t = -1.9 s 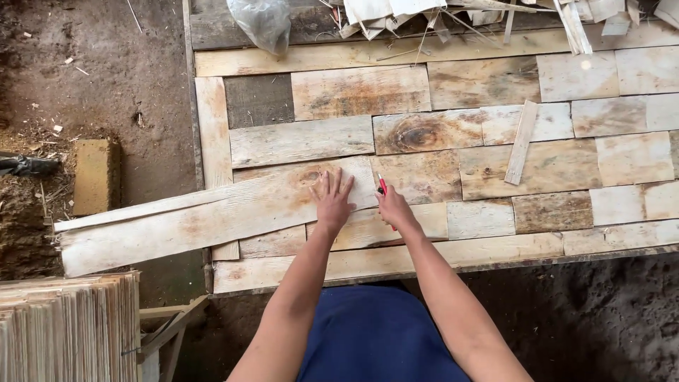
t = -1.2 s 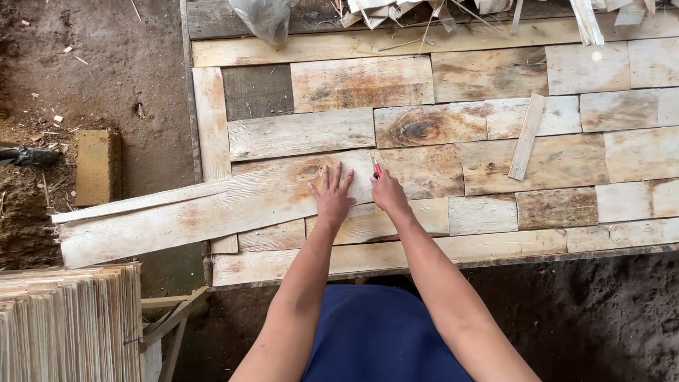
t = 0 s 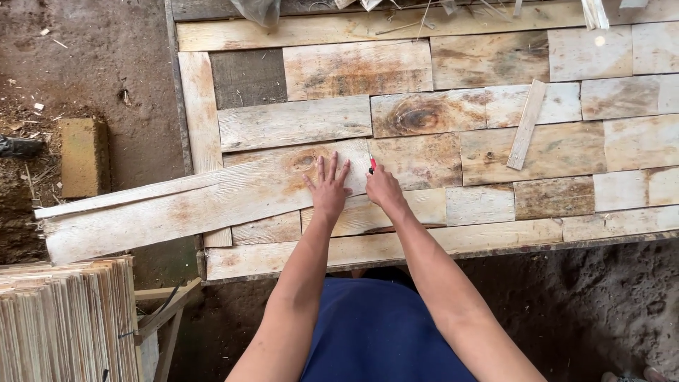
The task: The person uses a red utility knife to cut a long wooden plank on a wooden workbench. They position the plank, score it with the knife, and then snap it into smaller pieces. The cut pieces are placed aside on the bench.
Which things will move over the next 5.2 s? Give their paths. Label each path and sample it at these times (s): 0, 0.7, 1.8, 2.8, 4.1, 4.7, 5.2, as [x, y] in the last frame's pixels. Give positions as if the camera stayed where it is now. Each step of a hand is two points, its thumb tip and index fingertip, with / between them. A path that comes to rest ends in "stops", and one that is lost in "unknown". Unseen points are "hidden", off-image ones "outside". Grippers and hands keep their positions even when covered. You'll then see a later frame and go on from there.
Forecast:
long pale split wooden plank: [207, 202] [210, 200] [208, 202] [212, 200] [237, 195] [169, 156] [109, 106]
red utility knife: [372, 167] [379, 192] [375, 170] [399, 189] [398, 172] [342, 138] [301, 89]
left hand: [350, 191]/[350, 161] [351, 190]/[349, 160] [351, 192]/[349, 162] [338, 204]/[334, 146] [261, 167]/[255, 163] [193, 120]/[190, 126] [162, 74]/[161, 78]
right hand: [367, 174]/[377, 176] [374, 201]/[381, 202] [370, 178]/[378, 181] [389, 192]/[387, 193] [382, 167]/[388, 168] [325, 135]/[331, 135] [287, 92]/[290, 86]

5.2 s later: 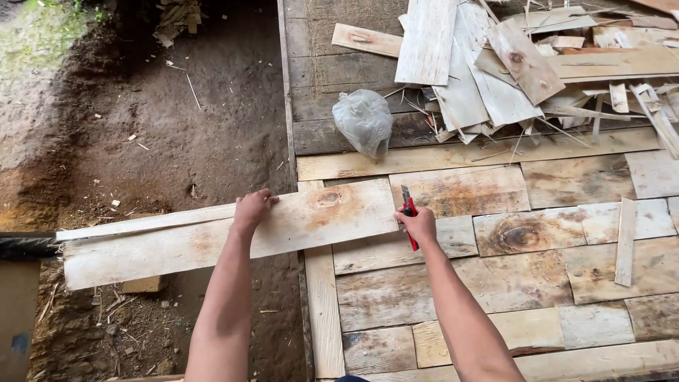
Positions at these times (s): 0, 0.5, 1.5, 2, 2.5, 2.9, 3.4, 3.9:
long pale split wooden plank: [233, 233] [230, 216] stops
red utility knife: [410, 213] [409, 206] [407, 205] [407, 206] [407, 204] [401, 194] [338, 200] [331, 199]
left hand: [277, 199]/[272, 201] [280, 185]/[276, 189] [280, 187]/[275, 188] [280, 185]/[275, 186] [315, 208]/[315, 187] [321, 217]/[318, 188] stops
right hand: [396, 216]/[397, 209] [395, 210]/[397, 204] [395, 209]/[398, 205] [395, 209]/[398, 205] [396, 207]/[400, 203] [390, 202]/[394, 203] [328, 197]/[335, 207] [325, 200]/[329, 207]

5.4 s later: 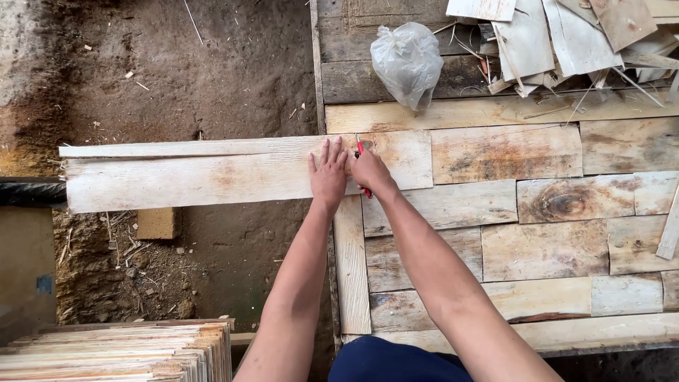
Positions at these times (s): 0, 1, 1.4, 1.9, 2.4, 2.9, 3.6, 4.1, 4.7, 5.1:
long pale split wooden plank: [250, 171] [249, 171] [247, 172] [248, 172] [256, 170] [260, 171] [341, 280] [439, 295] [441, 285] [444, 300]
red utility knife: [362, 159] [361, 180] [364, 195] [366, 205] [366, 209] [373, 215] [556, 300] outside outside [677, 256]
short narrow wooden strip: [672, 224] [672, 224] [672, 224] [672, 224] [672, 224] [672, 224] [672, 224] outside outside outside
left hand: [344, 174]/[348, 151] [350, 177]/[346, 150] [350, 176]/[346, 150] [350, 176]/[347, 149] [346, 160]/[335, 133] [313, 139]/[313, 137] [408, 230]/[402, 227] [495, 250]/[484, 246] [488, 248]/[479, 245] [487, 259]/[478, 257]
right hand: [351, 159]/[356, 167] [355, 185]/[363, 193] [353, 202]/[362, 207] [354, 212]/[363, 217] [356, 220]/[362, 227] [363, 223]/[370, 230] [551, 290]/[543, 293] [656, 250]/[667, 253] [653, 242]/[669, 244] [654, 256]/[659, 258]

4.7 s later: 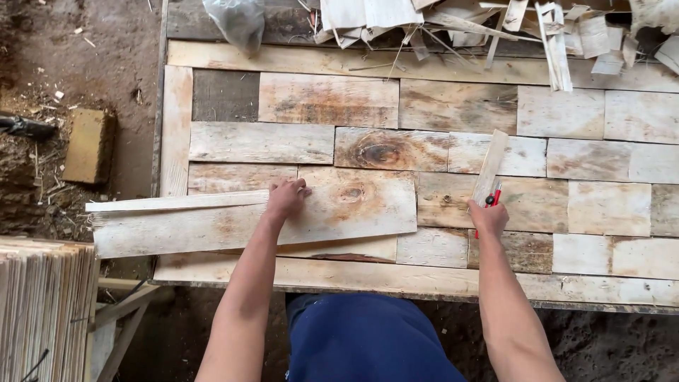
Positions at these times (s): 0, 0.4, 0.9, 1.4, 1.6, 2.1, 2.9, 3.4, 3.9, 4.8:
long pale split wooden plank: [255, 218] [258, 232] stops
red utility knife: [492, 203] [468, 212] [398, 228] [362, 246] stops
short narrow wooden strip: [489, 171] [479, 174] [378, 196] [338, 218] stops
left hand: [307, 190]/[305, 189] [307, 202]/[304, 201] [321, 203]/[318, 199] [338, 229]/[331, 217] [336, 231]/[328, 216] [339, 238]/[332, 210] stops
right hand: [466, 204]/[485, 209] [450, 210]/[457, 213] [373, 240]/[390, 232] [350, 255]/[353, 250] [354, 255]/[359, 250] stops

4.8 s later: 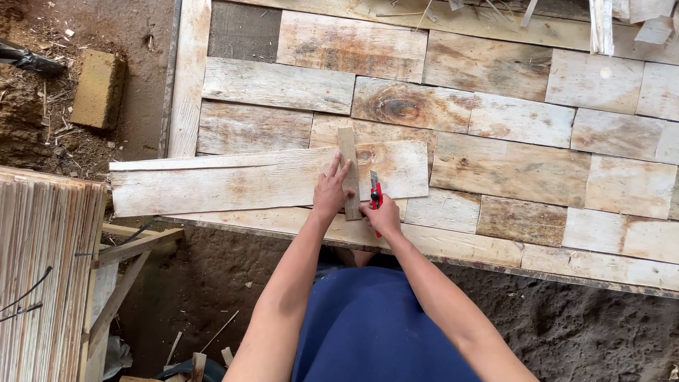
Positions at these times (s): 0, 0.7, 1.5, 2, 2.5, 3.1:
right hand: [361, 209]/[369, 206] [361, 205]/[371, 203] [362, 206]/[370, 203] [363, 205]/[372, 202] [362, 204]/[371, 200] [362, 190]/[371, 193]

